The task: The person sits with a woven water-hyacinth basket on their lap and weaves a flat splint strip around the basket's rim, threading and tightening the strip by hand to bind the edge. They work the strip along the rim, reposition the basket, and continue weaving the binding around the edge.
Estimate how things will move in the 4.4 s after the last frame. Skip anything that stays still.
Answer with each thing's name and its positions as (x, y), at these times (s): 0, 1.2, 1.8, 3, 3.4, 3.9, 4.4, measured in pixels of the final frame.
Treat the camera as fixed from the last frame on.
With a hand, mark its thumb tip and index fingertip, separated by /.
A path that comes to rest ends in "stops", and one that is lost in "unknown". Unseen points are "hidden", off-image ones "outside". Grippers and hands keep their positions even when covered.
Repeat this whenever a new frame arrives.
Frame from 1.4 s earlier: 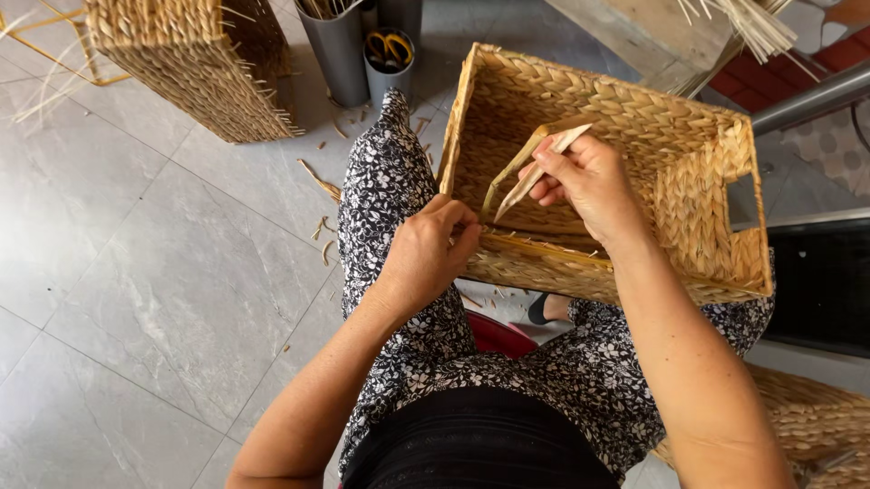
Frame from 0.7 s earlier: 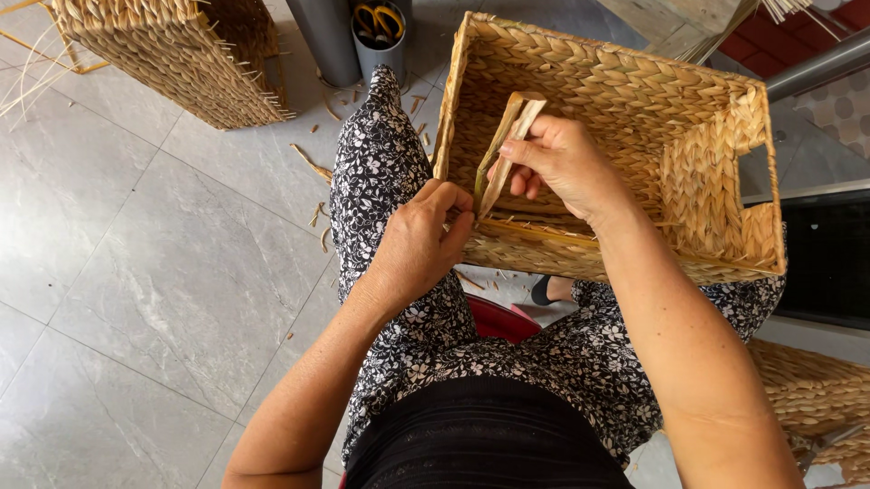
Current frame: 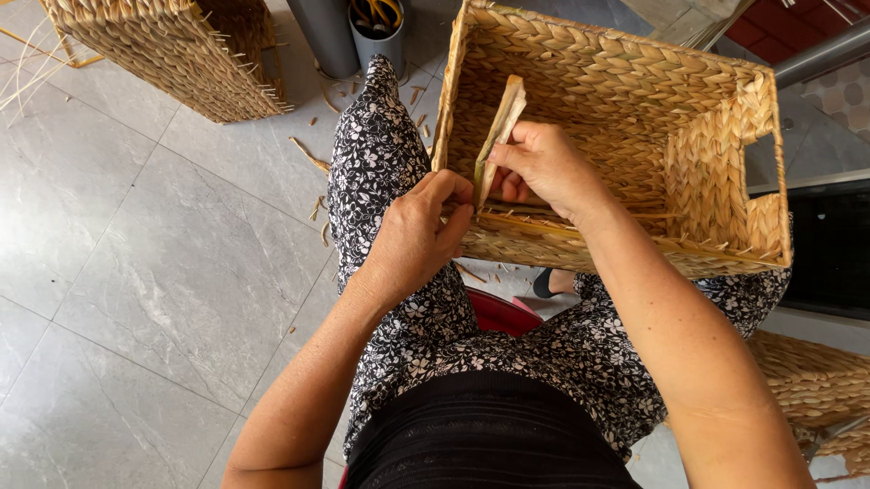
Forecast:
rectangular woven basket with handle cutout: (612, 141) (614, 122) (616, 130) (630, 130) (625, 131) (632, 130) (638, 140)
flat tan binding strip: (510, 98) (508, 339) (544, 356) (489, 298) (478, 302) (494, 294) (522, 292)
left hand: (466, 208)/(465, 198) (472, 187)/(468, 189) (474, 200)/(472, 199) (486, 199)/(492, 193) (482, 200)/(486, 190) (486, 194)/(492, 186) (491, 198)/(491, 192)
right hand: (493, 148)/(489, 158) (628, 473)/(619, 460) (507, 323)/(498, 305) (513, 244)/(499, 214) (489, 253)/(498, 200) (489, 246)/(470, 226) (483, 238)/(489, 234)

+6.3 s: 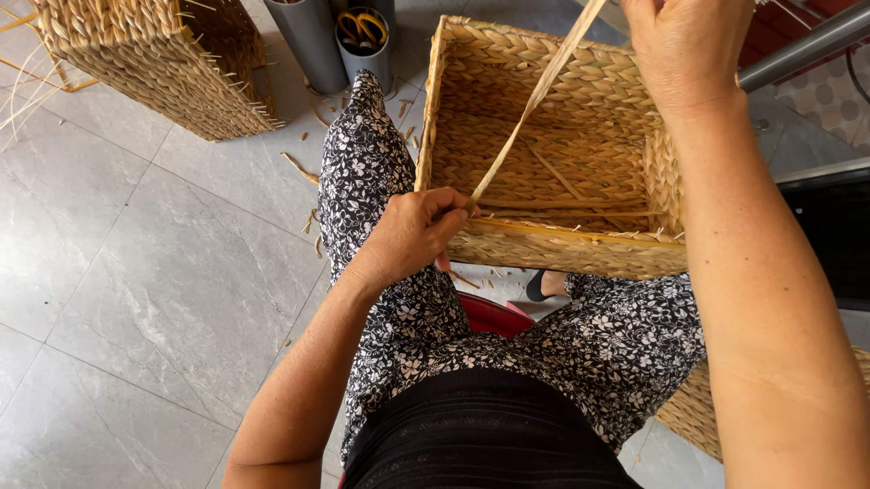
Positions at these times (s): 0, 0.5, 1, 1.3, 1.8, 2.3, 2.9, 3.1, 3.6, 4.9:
flat tan binding strip: hidden (580, 96) (575, 90) (534, 115) (518, 105) (507, 107) (502, 118) (508, 118) (508, 120) (486, 122)
left hand: (466, 211)/(470, 213) (469, 207)/(470, 213) (469, 213)/(473, 217) (467, 206)/(468, 214) (462, 203)/(461, 204) (465, 221)/(456, 208) (461, 230)/(455, 210) stops

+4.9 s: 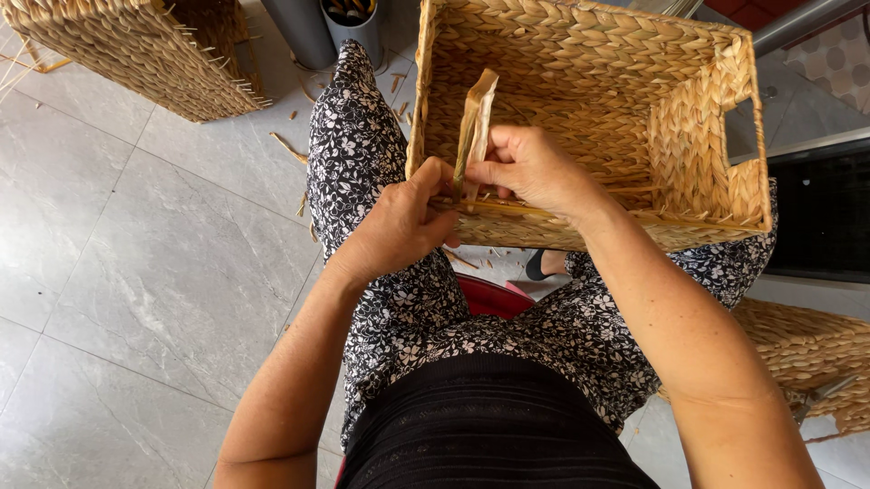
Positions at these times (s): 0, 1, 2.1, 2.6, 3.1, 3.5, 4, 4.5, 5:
rectangular woven basket with handle cutout: (591, 122) (588, 121) (596, 127) (592, 130) (596, 118) (600, 123) (610, 124) (606, 123) (613, 125)
flat tan binding strip: (481, 92) (465, 234) (489, 363) (599, 63) (540, 38) (518, 89) (502, 99) (502, 137) (505, 145)
left hand: (458, 210)/(450, 195) (460, 184)/(455, 194) (459, 204)/(466, 195) (464, 218)/(467, 209) (466, 206)/(465, 195) (475, 212)/(464, 198) (478, 217)/(465, 192) (480, 193)/(474, 195) (485, 192)/(477, 198)
right hand: (469, 168)/(469, 169) (481, 316)/(480, 313) (483, 367)/(474, 336) (577, 74)/(550, 75) outside (511, 86)/(499, 99) (496, 110)/(486, 126) (492, 220)/(499, 204) (498, 249)/(502, 233)

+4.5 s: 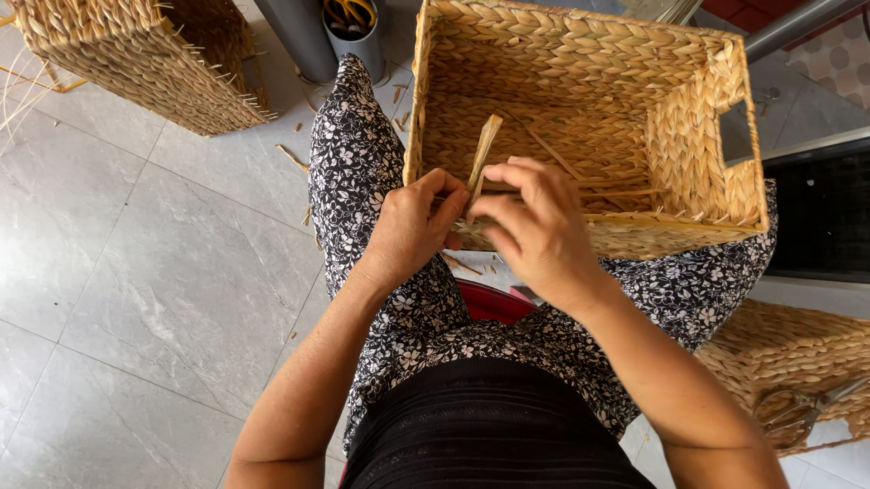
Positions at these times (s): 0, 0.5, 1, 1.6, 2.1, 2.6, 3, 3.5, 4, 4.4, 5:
flat tan binding strip: (485, 143) (489, 150) (505, 322) (583, 300) (609, 133) (560, 106) (533, 90) (521, 106) (518, 110) (515, 118) (516, 117)
left hand: (466, 197)/(461, 199) (471, 196)/(464, 202) (465, 188)/(458, 196) (462, 198)/(463, 191) (461, 214)/(473, 202) (468, 195)/(470, 189) (480, 209)/(475, 195) (480, 211)/(475, 197) stops
right hand: (479, 223)/(484, 207) (484, 251)/(487, 235) (533, 362)/(523, 355) (558, 297)/(544, 283) (609, 137)/(588, 134) unknown

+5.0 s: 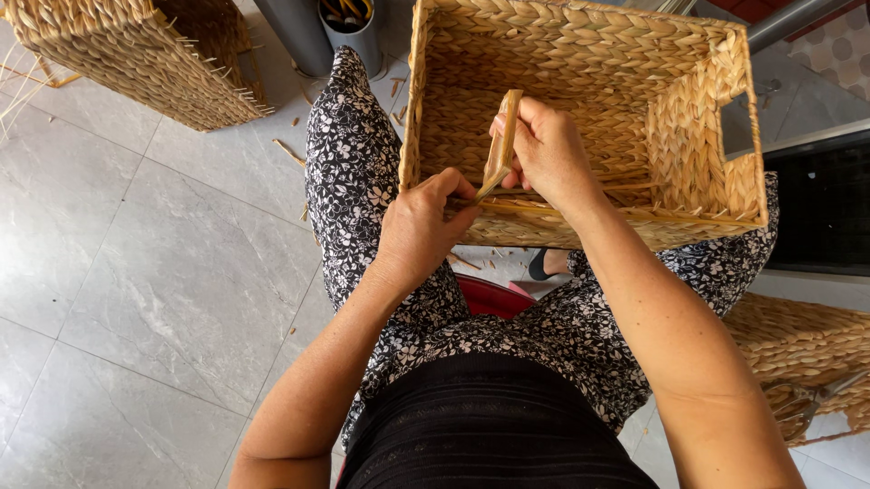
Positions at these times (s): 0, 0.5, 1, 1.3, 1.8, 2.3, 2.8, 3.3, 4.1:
flat tan binding strip: (510, 109) (506, 107) (494, 115) (503, 112) (480, 154) (480, 217) (487, 322) (503, 319) (519, 53)
left hand: (475, 211)/(463, 199) (476, 210)/(466, 198) (469, 211)/(462, 194) (463, 197)/(461, 197) (463, 186)/(461, 193) (465, 184)/(461, 193) (460, 187)/(456, 194) (451, 213)/(471, 190) (475, 209)/(471, 199)
right hand: (498, 117)/(493, 134) (495, 155)/(496, 158) (481, 163)/(482, 167) (489, 169)/(483, 171) (495, 211)/(499, 191) (474, 288)/(481, 291) (474, 268)/(465, 258) (492, 331)/(484, 315) outside

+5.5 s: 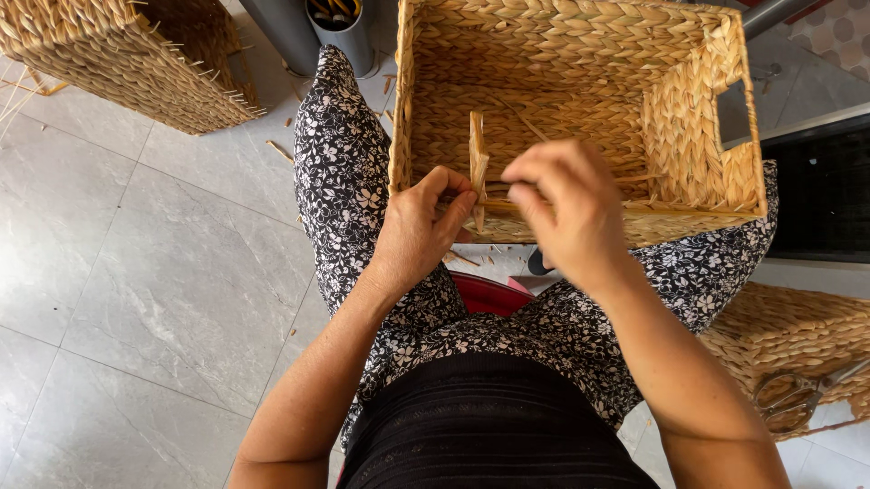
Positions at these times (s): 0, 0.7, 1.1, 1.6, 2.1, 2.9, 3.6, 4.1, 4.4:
rectangular woven basket with handle cutout: (574, 115) (577, 131) (588, 134) (586, 132) (581, 128) (580, 119) stops
flat tan binding strip: (477, 152) (444, 317) (461, 316) (608, 320) (534, 176) (531, 123) (521, 119) (502, 131) (499, 144)
left hand: (472, 197)/(467, 194) (471, 203)/(461, 206) (480, 208)/(468, 212) (464, 227)/(486, 208) (481, 217)/(485, 210) (494, 212)/(485, 200) (491, 211)/(475, 197) (484, 193)/(481, 194) (485, 189)/(480, 193)
right hand: (505, 191)/(509, 176) (506, 282)/(486, 267) (477, 259)/(476, 256) (545, 304)/(546, 301) (482, 199)/(481, 188) (537, 107)/(526, 110) (526, 105)/(518, 112) (529, 160)/(529, 148) (495, 218)/(501, 218)

